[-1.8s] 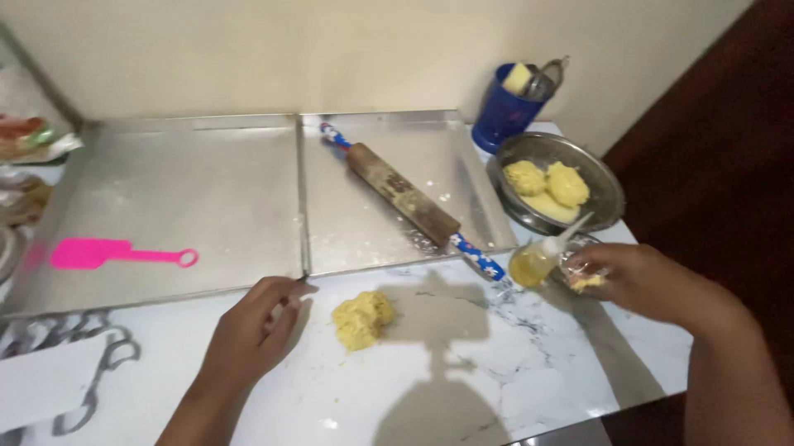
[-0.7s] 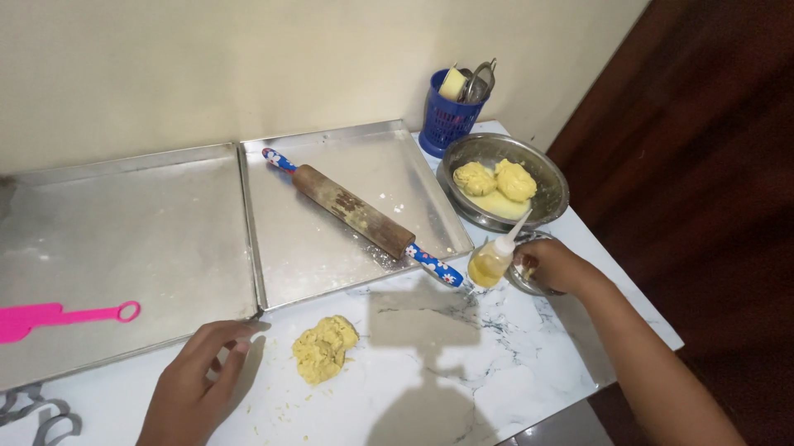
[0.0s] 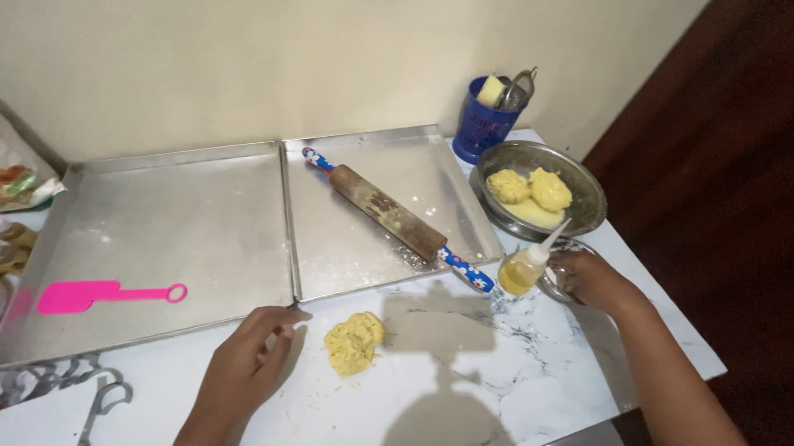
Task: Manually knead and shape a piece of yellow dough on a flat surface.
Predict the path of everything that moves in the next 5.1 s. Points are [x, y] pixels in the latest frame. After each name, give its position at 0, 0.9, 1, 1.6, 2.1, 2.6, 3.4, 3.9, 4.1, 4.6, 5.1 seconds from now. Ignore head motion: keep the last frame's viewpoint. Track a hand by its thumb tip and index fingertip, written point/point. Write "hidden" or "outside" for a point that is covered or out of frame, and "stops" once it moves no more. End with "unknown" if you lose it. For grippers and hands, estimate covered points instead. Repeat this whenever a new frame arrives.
yellow dough lump: [354, 343] [354, 343] [354, 343] [354, 343] [354, 343] [354, 343] [354, 343] [351, 355] [353, 340] [328, 333] [318, 362]
left hand: [294, 332]/[300, 319] [290, 330]/[300, 317] [289, 330]/[299, 317] [281, 330]/[293, 318] [275, 330]/[283, 319] [260, 318]/[267, 310] [262, 322]/[269, 313] [262, 322]/[268, 311] [260, 322]/[267, 311] [256, 316]/[263, 307] [251, 317]/[259, 305]
right hand: [576, 290]/[544, 263] [576, 284]/[554, 263] [573, 282]/[555, 266] [572, 276]/[562, 265] [557, 296]/[549, 284] [383, 321]/[351, 318] [376, 320]/[350, 308] [365, 369]/[334, 342] [368, 361]/[342, 330] [354, 335]/[336, 297] [345, 381]/[304, 341]

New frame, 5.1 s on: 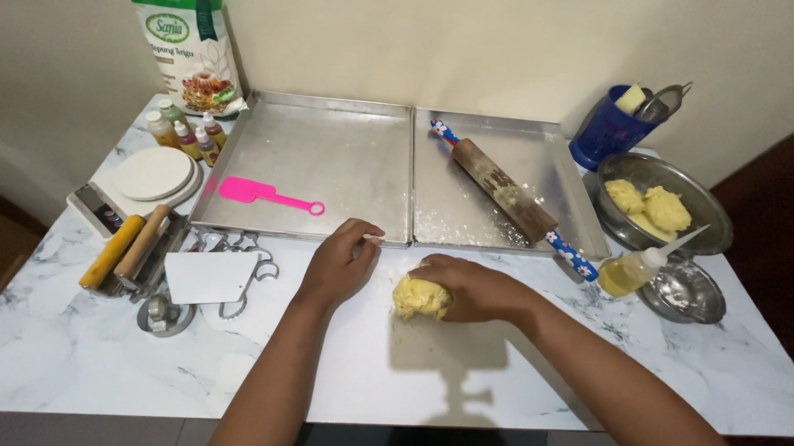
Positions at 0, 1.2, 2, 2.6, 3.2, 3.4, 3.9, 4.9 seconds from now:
yellow dough lump: [421, 297] [434, 298] [431, 299] [421, 300] [414, 314] [419, 293] [414, 296] [412, 302]
right hand: [438, 321]/[408, 278] [465, 291]/[430, 277] [457, 280]/[432, 276] [426, 269]/[416, 272] [429, 329]/[399, 299] [424, 308]/[392, 282] [448, 304]/[409, 280] [434, 287]/[409, 280]

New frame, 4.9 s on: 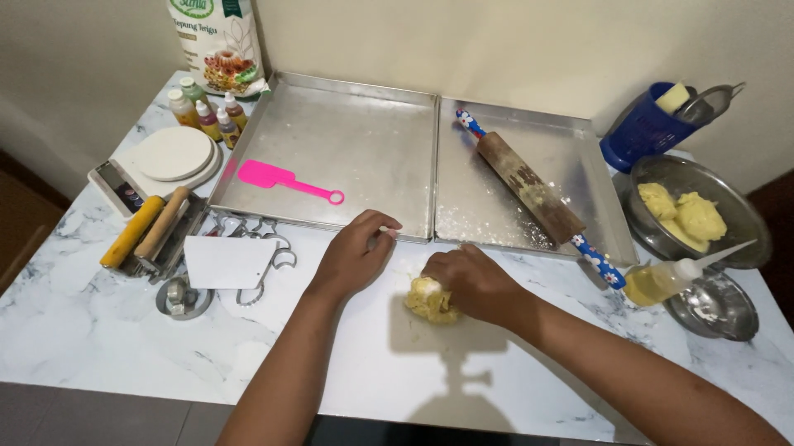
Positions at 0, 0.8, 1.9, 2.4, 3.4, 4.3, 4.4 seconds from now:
right hand: [453, 286]/[428, 277] [462, 302]/[420, 271] [477, 284]/[446, 267] [470, 284]/[439, 253] [461, 297]/[434, 256] [474, 251]/[413, 259] [482, 244]/[421, 254]

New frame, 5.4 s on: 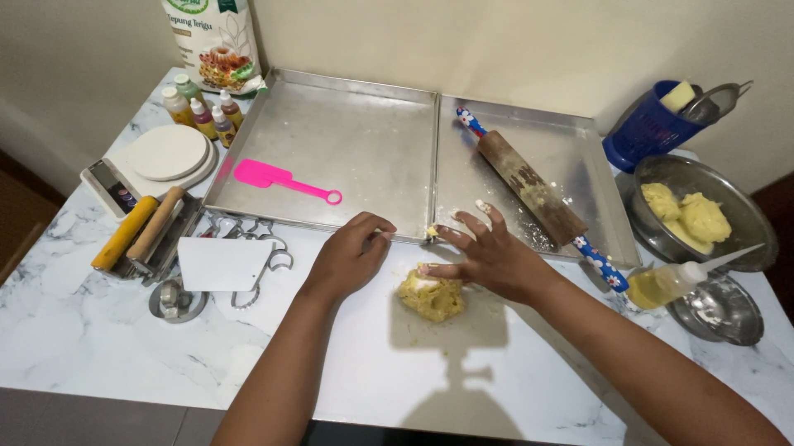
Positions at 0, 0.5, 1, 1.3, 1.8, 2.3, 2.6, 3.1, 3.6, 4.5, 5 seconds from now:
yellow dough lump: [431, 294] [431, 294] [431, 294] [414, 308] [460, 293] [473, 300] [466, 292] [451, 289] [437, 285] [443, 285] [429, 284]
right hand: [459, 279]/[419, 275] [459, 269]/[421, 266] [453, 286]/[428, 255] [419, 312]/[393, 292] [478, 295]/[460, 292] [498, 311]/[462, 283] [483, 301]/[460, 285] [475, 282]/[460, 284] [461, 282]/[450, 276] [469, 287]/[436, 270] [456, 284]/[429, 269]

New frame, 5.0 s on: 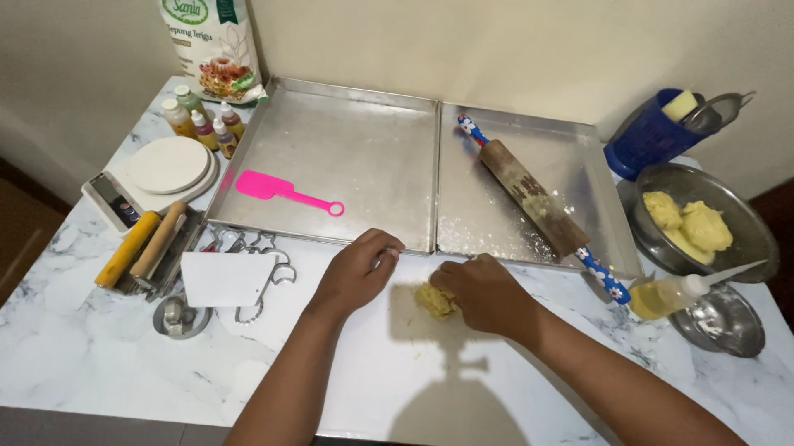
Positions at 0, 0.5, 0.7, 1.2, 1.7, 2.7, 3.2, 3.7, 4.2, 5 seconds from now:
yellow dough lump: [434, 299] [427, 297] [426, 295] [431, 309] [492, 292] [498, 321] [504, 334] [486, 333] [451, 319] [420, 299]
right hand: [461, 299]/[435, 283] [454, 291]/[430, 280] [447, 284]/[437, 280] [437, 316]/[412, 291] [496, 308]/[473, 280] [522, 336]/[509, 308] [542, 342]/[505, 300] [505, 354]/[498, 328] [465, 327]/[458, 311] [447, 328]/[432, 298]

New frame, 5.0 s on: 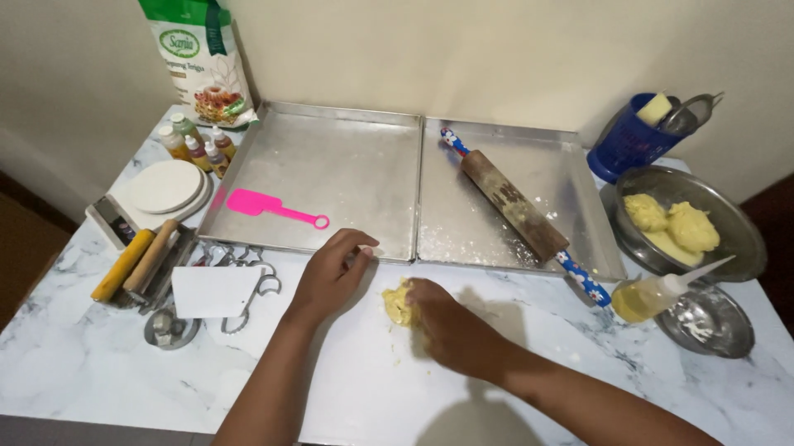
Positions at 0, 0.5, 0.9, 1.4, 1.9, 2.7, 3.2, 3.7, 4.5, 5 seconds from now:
yellow dough lump: [399, 304] [411, 318] [397, 313] [398, 329] [383, 324] [378, 273] [411, 303] [501, 290] [459, 286] [454, 281]
left hand: [370, 252]/[374, 244] [374, 245]/[382, 238] [358, 248]/[366, 244] [360, 247]/[368, 242] [358, 248]/[365, 241] [353, 246]/[360, 240] [355, 245]/[361, 239] [359, 251]/[365, 245] stops
right hand: [427, 332]/[411, 303] [429, 339]/[403, 295] [412, 319]/[403, 304] [410, 329]/[415, 320] [385, 343]/[384, 308] [392, 284]/[383, 266] [418, 321]/[411, 292] [500, 305]/[522, 292] [451, 295]/[470, 283] [457, 284]/[466, 276]

